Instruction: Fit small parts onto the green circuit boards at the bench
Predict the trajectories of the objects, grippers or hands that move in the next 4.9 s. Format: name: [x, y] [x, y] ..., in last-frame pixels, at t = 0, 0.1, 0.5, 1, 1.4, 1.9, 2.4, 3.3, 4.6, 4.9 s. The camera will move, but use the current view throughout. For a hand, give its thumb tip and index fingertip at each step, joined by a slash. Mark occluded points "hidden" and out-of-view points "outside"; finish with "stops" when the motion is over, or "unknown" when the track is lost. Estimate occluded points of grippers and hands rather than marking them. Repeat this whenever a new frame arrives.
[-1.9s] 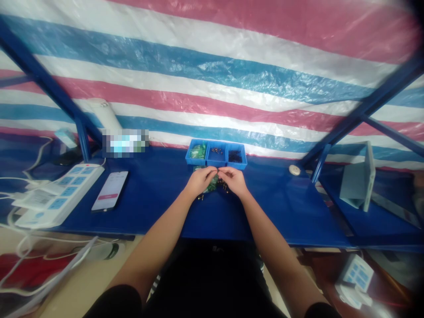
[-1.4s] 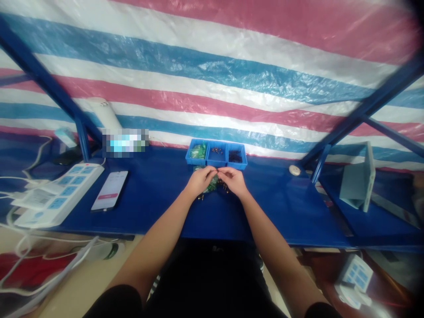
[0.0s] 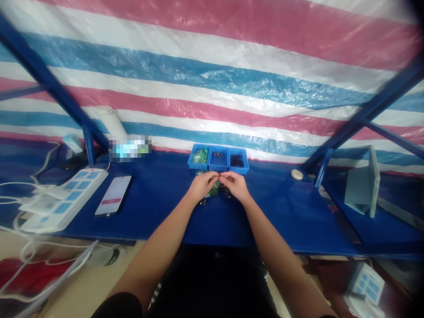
green circuit board: [215, 188] [215, 188] [215, 188] [215, 188] [215, 188] [215, 188] [215, 188] [215, 188] [213, 184] [221, 174]
right hand: [221, 179]/[221, 175] [221, 179]/[221, 176] [221, 179]/[221, 176] [221, 180]/[220, 174] [221, 179]/[220, 174] [221, 178]/[220, 174] [221, 179]/[220, 174] [221, 179]/[220, 175] [212, 187]/[210, 183] [220, 177]/[219, 169]

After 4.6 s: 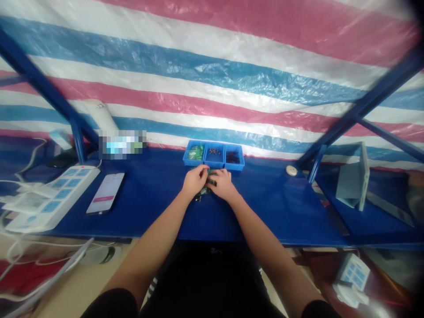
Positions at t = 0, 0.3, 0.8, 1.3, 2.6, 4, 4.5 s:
green circuit board: [209, 181] [217, 171] [218, 170] [216, 169] stops
right hand: [208, 183]/[206, 179] [216, 174]/[215, 166] [221, 170]/[225, 169] [221, 169]/[220, 169] [220, 172]/[224, 169] [221, 172]/[221, 171] [223, 169]/[221, 170]

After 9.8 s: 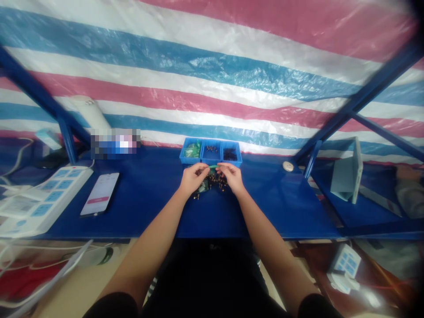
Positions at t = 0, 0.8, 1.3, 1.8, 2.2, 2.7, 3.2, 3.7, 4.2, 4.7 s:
green circuit board: [213, 167] [212, 167] [212, 167] [213, 166] [212, 167] [210, 167] [203, 162] [190, 152] stops
left hand: [209, 171]/[208, 169] [207, 170]/[208, 167] [207, 169]/[207, 166] [208, 169]/[208, 167] [208, 169]/[206, 166] [209, 170]/[206, 165] [200, 163]/[198, 160] [191, 159]/[190, 155] [192, 162]/[192, 157] [187, 166]/[185, 168]
right hand: [221, 167]/[218, 165] [218, 168]/[218, 167] [219, 168]/[218, 168] [219, 168]/[221, 166] [218, 169]/[219, 167] [216, 170]/[216, 166] [218, 168]/[217, 166] [219, 169]/[217, 168] [214, 176]/[213, 174] [211, 179]/[209, 174]

